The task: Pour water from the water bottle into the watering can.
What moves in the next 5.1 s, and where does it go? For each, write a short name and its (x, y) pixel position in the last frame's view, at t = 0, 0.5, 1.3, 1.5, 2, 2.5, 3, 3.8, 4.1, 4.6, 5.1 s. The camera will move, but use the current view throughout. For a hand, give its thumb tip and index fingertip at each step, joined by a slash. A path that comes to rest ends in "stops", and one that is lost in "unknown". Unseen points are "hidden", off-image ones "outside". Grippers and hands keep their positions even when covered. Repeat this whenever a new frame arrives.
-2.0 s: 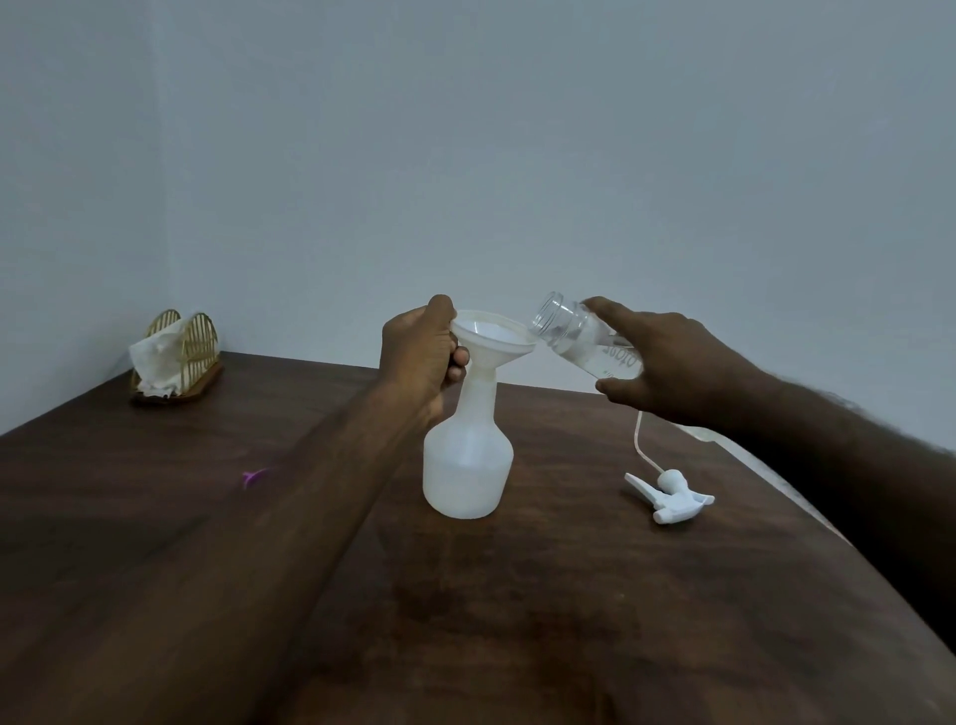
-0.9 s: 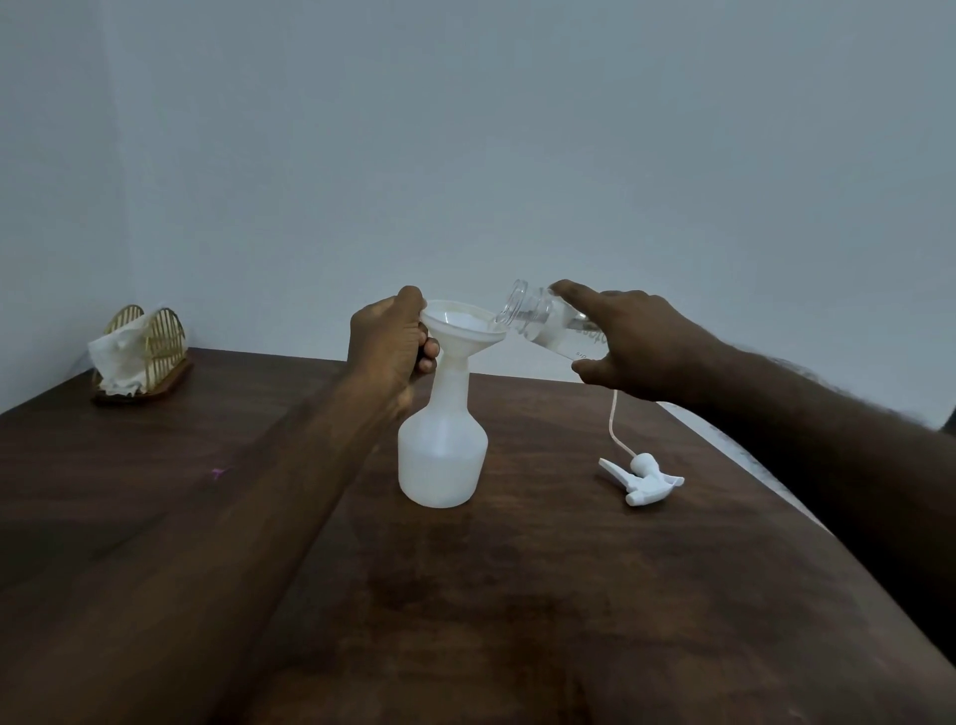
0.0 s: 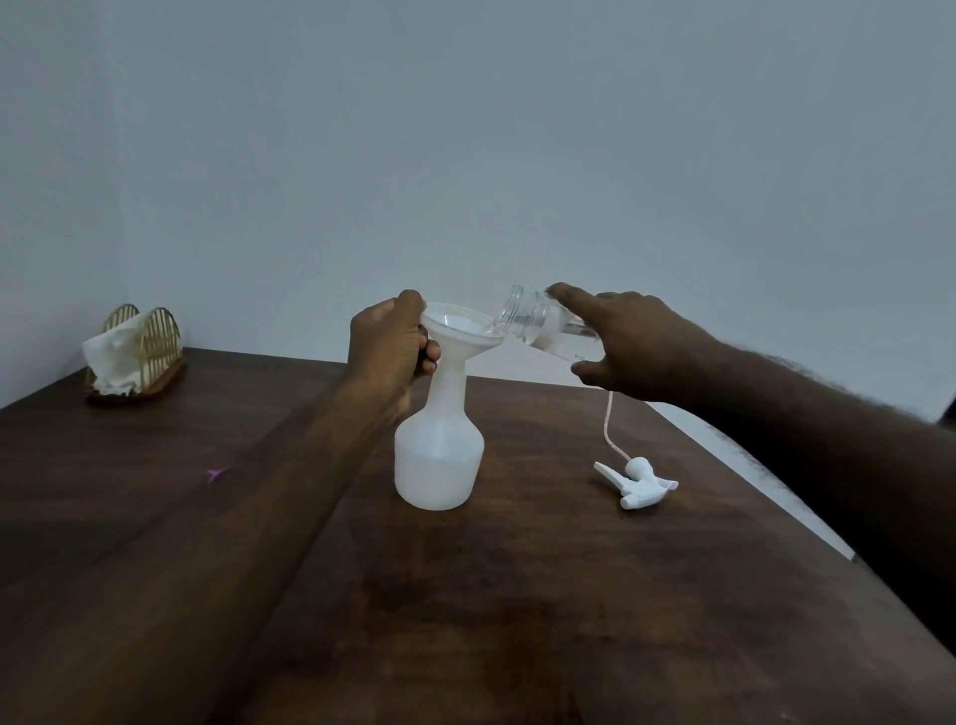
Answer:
clear plastic water bottle: (584, 335) (583, 333) (586, 332) (586, 331) (585, 330) (586, 328) (587, 326) (590, 322) stops

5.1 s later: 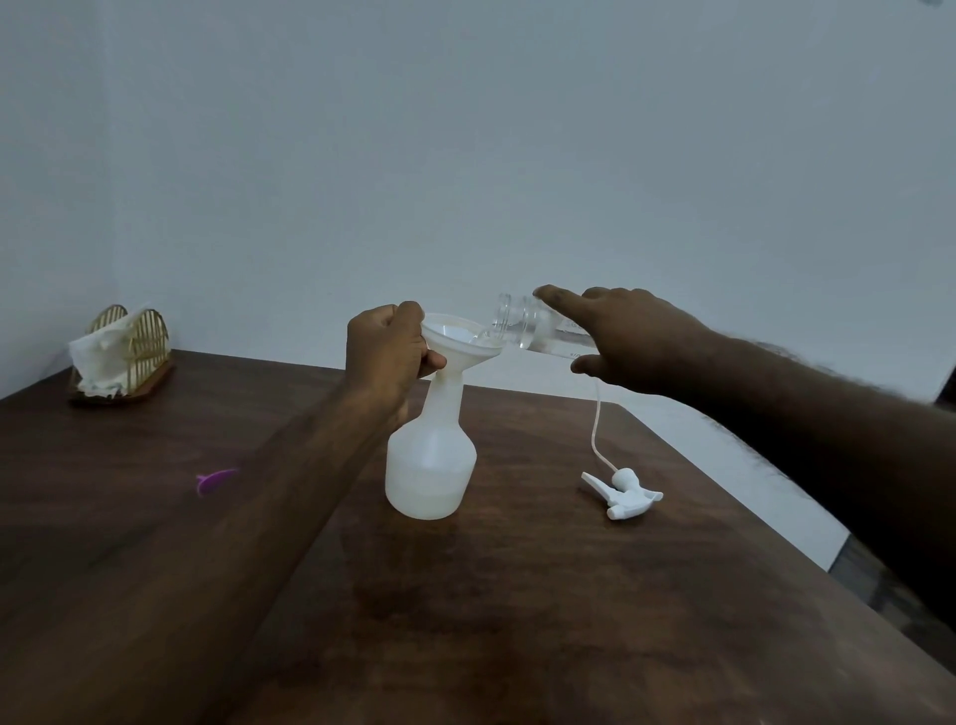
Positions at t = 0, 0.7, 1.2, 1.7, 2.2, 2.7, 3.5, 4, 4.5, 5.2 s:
clear plastic water bottle: (581, 330) (582, 329) (582, 323) (581, 315) (588, 296) (587, 278) (566, 225) (569, 241) (576, 264) (573, 274)
right hand: (569, 355)/(538, 278) (573, 349)/(539, 276) (574, 342)/(535, 272) (576, 334)/(531, 268) (581, 320)/(526, 264) (583, 294)/(511, 254) (576, 255)/(521, 235) (572, 271)/(519, 224) (575, 291)/(543, 239) (578, 298)/(550, 248)

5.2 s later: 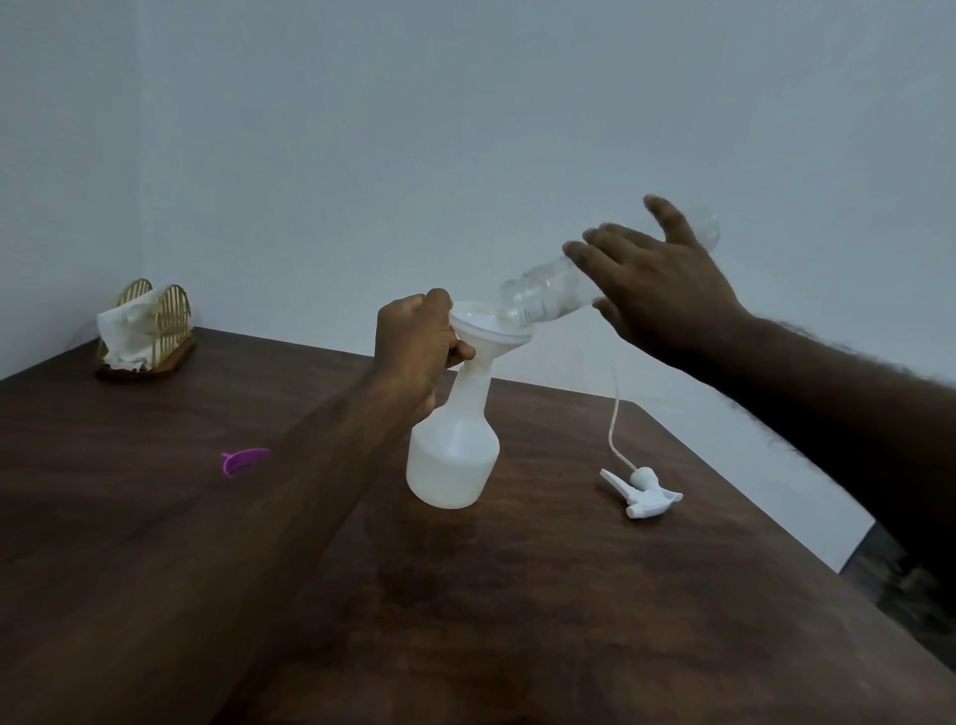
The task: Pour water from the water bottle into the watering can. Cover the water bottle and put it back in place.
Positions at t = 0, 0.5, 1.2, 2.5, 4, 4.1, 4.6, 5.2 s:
clear plastic water bottle: (609, 268) (601, 278) (590, 355) (335, 421) (320, 432) (320, 432) (330, 424) (330, 422)
purple bottle cap: (245, 462) (245, 462) (245, 462) (245, 462) (287, 267) (310, 237) (343, 296) (343, 299)
left hand: (443, 308)/(448, 323) (441, 309)/(446, 324) (441, 293)/(445, 328) (295, 396)/(288, 419) (340, 320)/(235, 253) (374, 353)/(249, 239) (387, 408)/(346, 331) (382, 404)/(338, 329)
right hand: (612, 293)/(587, 240) (612, 295)/(593, 239) (561, 369)/(593, 313) (296, 430)/(359, 383) (270, 271)/(305, 249) (304, 233)/(337, 221) (351, 290)/(356, 279) (393, 244)/(403, 258)

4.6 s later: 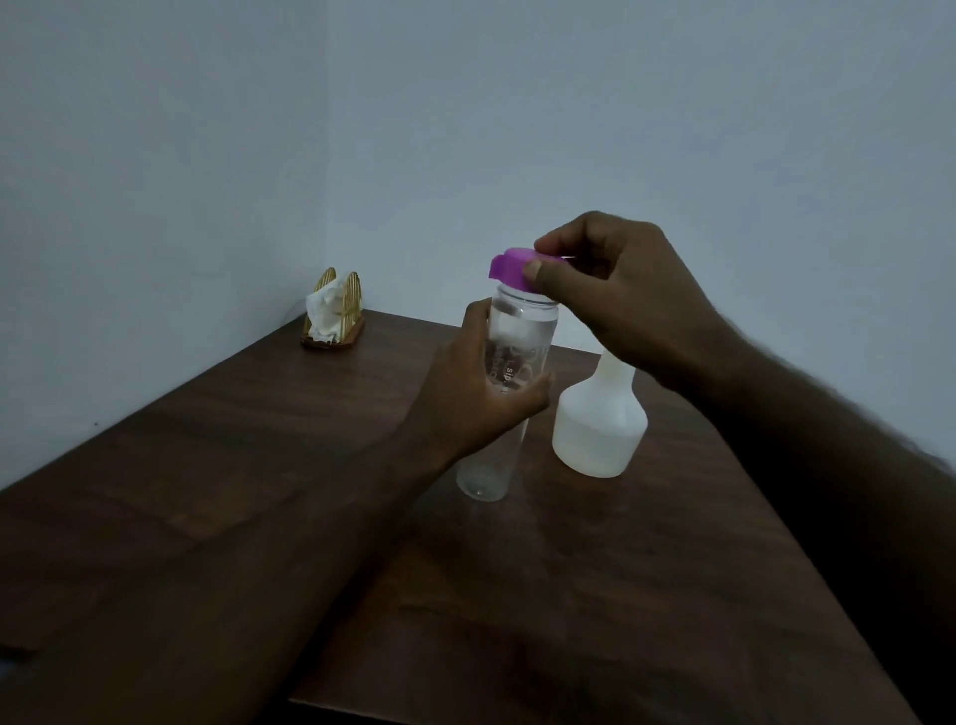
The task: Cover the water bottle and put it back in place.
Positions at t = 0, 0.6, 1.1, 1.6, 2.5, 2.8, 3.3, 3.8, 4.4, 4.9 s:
clear plastic water bottle: (508, 383) (506, 381) (501, 378) (511, 386) (491, 368) (473, 351) (440, 320) (433, 280) stops
purple bottle cap: (521, 269) (522, 271) (522, 271) (528, 272) (517, 264) (487, 255) (450, 235) (438, 214) stops
left hand: (553, 372)/(516, 302) (546, 369)/(509, 301) (541, 366)/(503, 299) (545, 388)/(542, 371) (526, 359)/(503, 350) unknown
right hand: (533, 262)/(535, 253) (576, 218)/(578, 232) (581, 212)/(570, 227) (504, 265)/(542, 222) (479, 249)/(505, 239) (432, 349)/(473, 330) (423, 340)/(444, 345) (416, 314)/(439, 324) (426, 309)/(443, 313) (427, 317)/(450, 321)

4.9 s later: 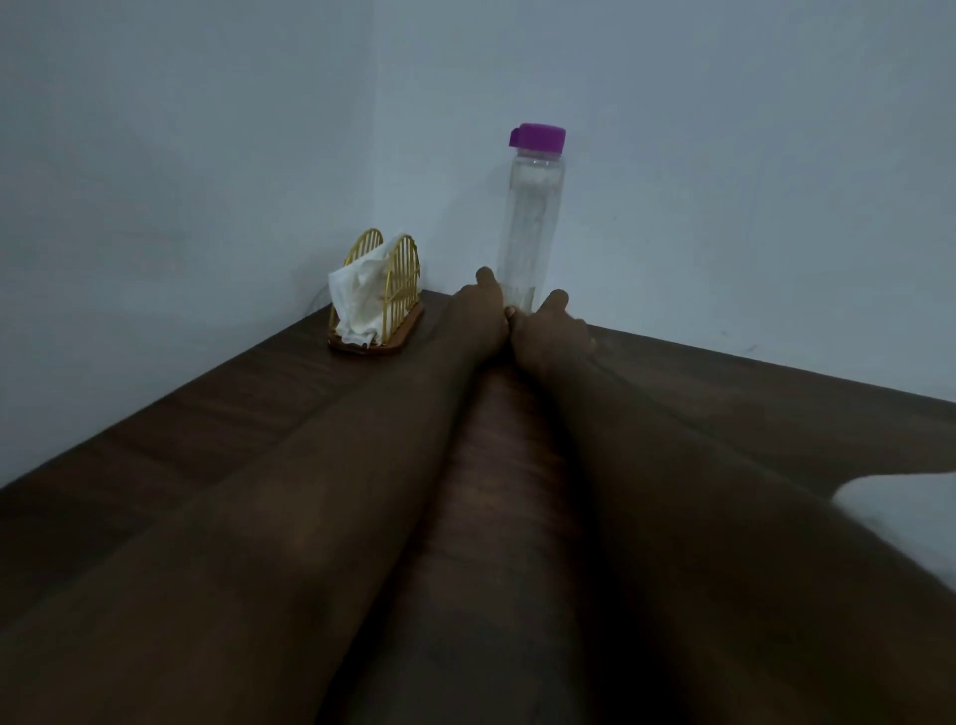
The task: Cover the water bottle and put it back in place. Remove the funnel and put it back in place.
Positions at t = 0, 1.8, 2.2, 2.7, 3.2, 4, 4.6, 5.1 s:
clear plastic water bottle: (527, 239) (551, 229) stops
purple bottle cap: (539, 139) (566, 115) stops
left hand: (504, 305)/(484, 282) (593, 441)/(599, 417) outside/(860, 417) outside outside/(903, 422) outside/(918, 429) outside/(918, 425) outside/(922, 420)

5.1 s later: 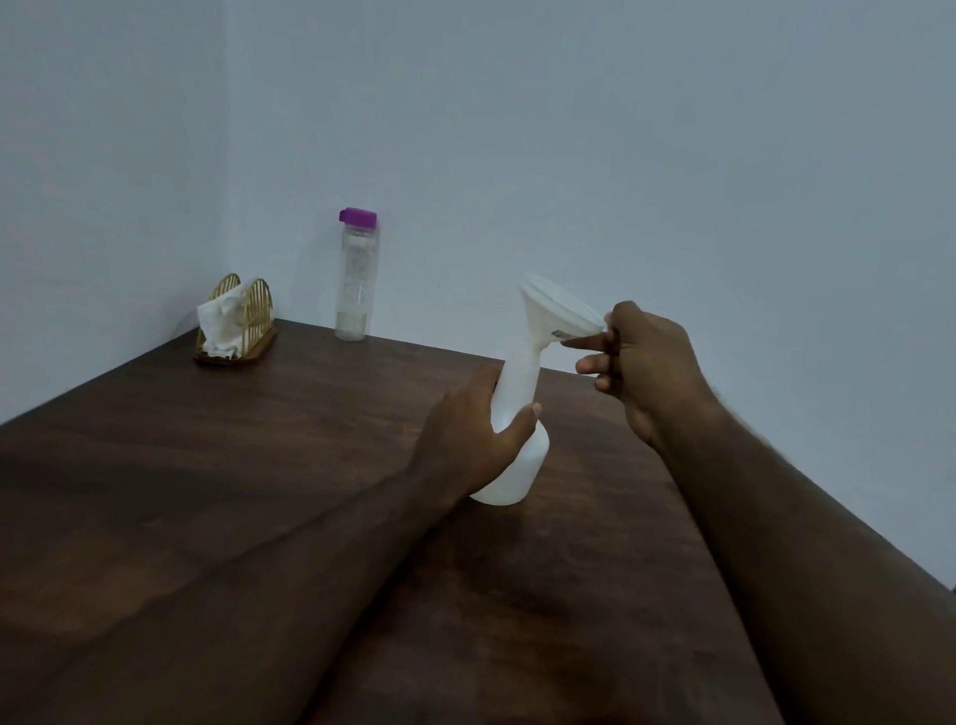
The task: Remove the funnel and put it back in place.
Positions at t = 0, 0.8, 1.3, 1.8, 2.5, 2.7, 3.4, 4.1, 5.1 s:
white plastic funnel: (557, 312) (551, 316) (551, 312) (539, 319) (594, 286) (592, 300) (559, 320) (600, 282) (575, 311)
right hand: (612, 320)/(599, 328) (610, 329)/(592, 339) (603, 321)/(585, 332) (599, 324)/(574, 331) (620, 327)/(629, 336) (624, 333)/(629, 341) (609, 331)/(610, 344) (624, 322)/(633, 332) (621, 331)/(629, 346)

